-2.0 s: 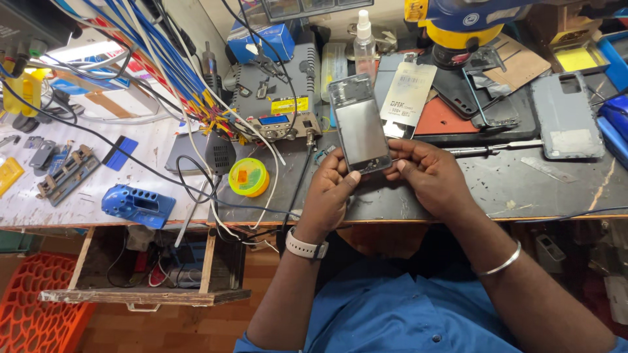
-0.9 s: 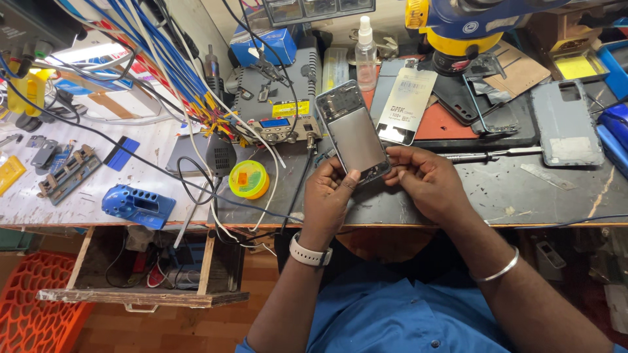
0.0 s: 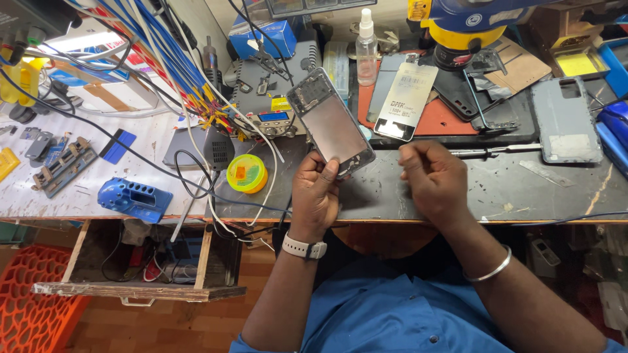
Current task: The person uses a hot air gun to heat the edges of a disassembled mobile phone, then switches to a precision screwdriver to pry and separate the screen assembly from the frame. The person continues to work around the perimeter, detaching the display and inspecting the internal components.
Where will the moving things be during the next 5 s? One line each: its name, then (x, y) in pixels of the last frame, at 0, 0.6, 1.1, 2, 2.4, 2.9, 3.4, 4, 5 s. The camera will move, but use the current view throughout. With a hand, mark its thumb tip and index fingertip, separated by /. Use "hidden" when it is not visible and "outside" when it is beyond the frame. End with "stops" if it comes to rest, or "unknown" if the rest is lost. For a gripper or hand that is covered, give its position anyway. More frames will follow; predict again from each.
disassembled phone frame: (331, 123) (314, 126) (318, 128) (355, 129) stops
phone display panel with white label: (405, 100) (405, 100) (405, 100) (405, 100) (405, 100) (405, 100) (405, 100) (402, 81) (402, 81)
left hand: (333, 160)/(333, 157) (321, 162)/(321, 156) (324, 166)/(323, 159) (353, 169)/(354, 162) (352, 171)/(354, 164) (355, 167)/(357, 159) (353, 166)/(355, 161) stops
right hand: (406, 152)/(404, 155) (361, 191)/(357, 172) (375, 189)/(377, 174) (465, 168)/(419, 170) (440, 190)/(403, 176) (426, 158)/(430, 160) (408, 148)/(427, 131) (395, 116)/(416, 113) (437, 187)/(423, 179)

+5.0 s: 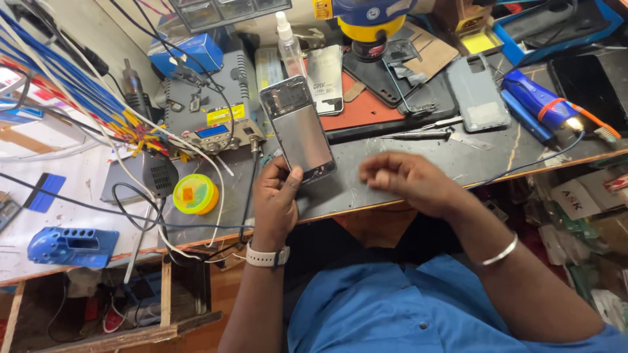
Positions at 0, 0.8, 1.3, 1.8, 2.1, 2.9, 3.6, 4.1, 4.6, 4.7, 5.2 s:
disassembled phone frame: (297, 130) (355, 142) (356, 150) (360, 153) (362, 158) (370, 174) (372, 174) (355, 164) (351, 172) (351, 171) (362, 168)
left hand: (298, 171)/(300, 168) (345, 174)/(344, 152) (348, 188)/(341, 161) (349, 190)/(345, 163) (349, 192)/(345, 162) (344, 198)/(351, 172) (340, 196)/(349, 171) (333, 188)/(335, 164) (328, 183)/(344, 171) (327, 182)/(343, 171) (342, 196)/(342, 174)
right hand: (379, 174)/(366, 168) (380, 158)/(375, 147) (390, 166)/(380, 149) (389, 173)/(389, 164) (389, 171)/(388, 164) (393, 133)/(384, 121) (423, 131)/(400, 119) (403, 92)/(393, 79) (384, 168)/(380, 152) (381, 167)/(376, 149) (389, 156)/(391, 151)

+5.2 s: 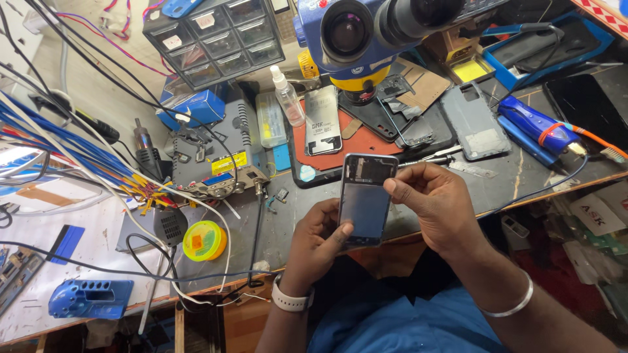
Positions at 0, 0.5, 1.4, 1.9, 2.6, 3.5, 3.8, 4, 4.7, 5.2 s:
disassembled phone frame: (366, 198) (349, 209) (339, 216) (337, 212) (327, 178) (331, 177) (336, 179) (338, 179) (344, 188) (364, 200)
left hand: (349, 227)/(347, 204) (348, 221)/(347, 212) (353, 210)/(351, 202) (345, 205)/(343, 185) (333, 193)/(327, 176) (337, 194)/(328, 177) (343, 196)/(334, 183) (344, 195)/(336, 181) (346, 198)/(339, 178) (349, 200)/(346, 177)
right hand: (391, 185)/(393, 179) (376, 215)/(384, 206) (364, 225)/(369, 219) (361, 225)/(354, 216) (376, 200)/(365, 198) (371, 200)/(371, 198) (381, 195)/(378, 184) (386, 194)/(378, 187) (399, 179)/(394, 172) (401, 167)/(397, 163)

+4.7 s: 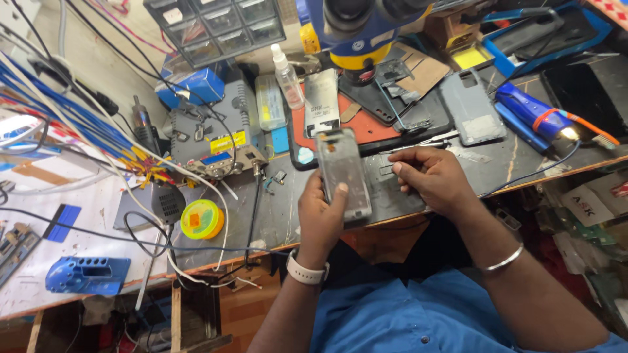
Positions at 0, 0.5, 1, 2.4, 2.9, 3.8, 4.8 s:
disassembled phone frame: (342, 176) (362, 188) (360, 186) (369, 192) (364, 180) (366, 163) (364, 200)
left hand: (344, 185)/(338, 166) (347, 188)/(345, 165) (364, 204)/(353, 183) (362, 200)/(346, 194) (371, 206)/(343, 163) (316, 162)/(325, 147) (358, 183)/(374, 181)
right hand: (397, 168)/(392, 162) (399, 156)/(395, 152) (380, 188)/(377, 182) (477, 116)/(471, 109) (413, 172)/(411, 159) (396, 186)/(403, 181) (382, 200)/(395, 188)

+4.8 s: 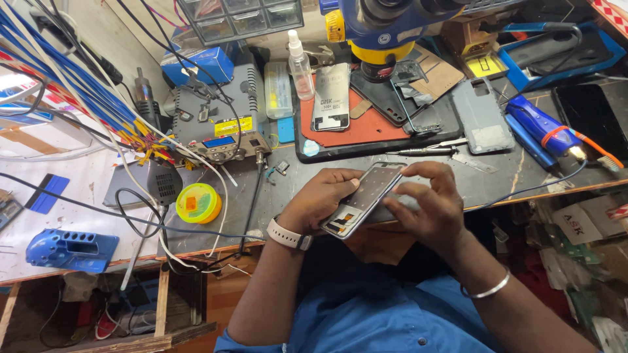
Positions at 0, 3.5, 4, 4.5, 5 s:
disassembled phone frame: (364, 199) (340, 170) (365, 168) (371, 157) (381, 156)
left hand: (359, 182)/(375, 181) (350, 139)/(356, 128) (368, 149)/(383, 143) (359, 133)/(375, 141) (371, 164)/(360, 145)
right hand: (383, 200)/(398, 190) (348, 170)/(349, 172) (364, 200)/(368, 196) (378, 179)/(378, 185) (414, 154)/(426, 140)

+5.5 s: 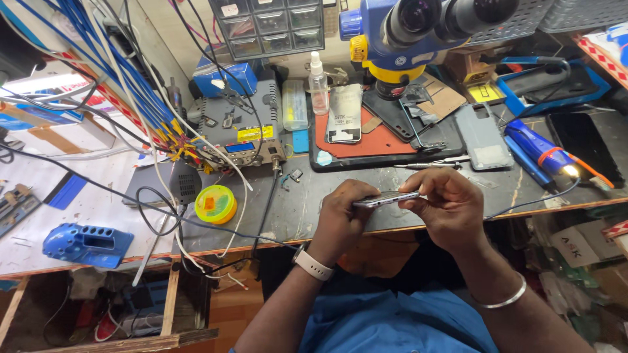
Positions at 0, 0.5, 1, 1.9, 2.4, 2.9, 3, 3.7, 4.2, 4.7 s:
left hand: (372, 204)/(376, 193) (368, 210)/(377, 192) (367, 213)/(378, 192) (380, 205)/(367, 190) (377, 204)/(365, 200) (375, 205)/(365, 199) (374, 205)/(363, 199) (363, 199)/(353, 194) (367, 201)/(353, 196) (368, 208)/(361, 198)
right hand: (405, 202)/(422, 194) (402, 216)/(428, 199) (410, 214)/(419, 208) (423, 200)/(437, 190) (427, 198)/(443, 191) (429, 204)/(442, 199) (430, 204)/(442, 200) (421, 192)/(433, 189) (411, 196)/(430, 186) (365, 213)/(384, 204)

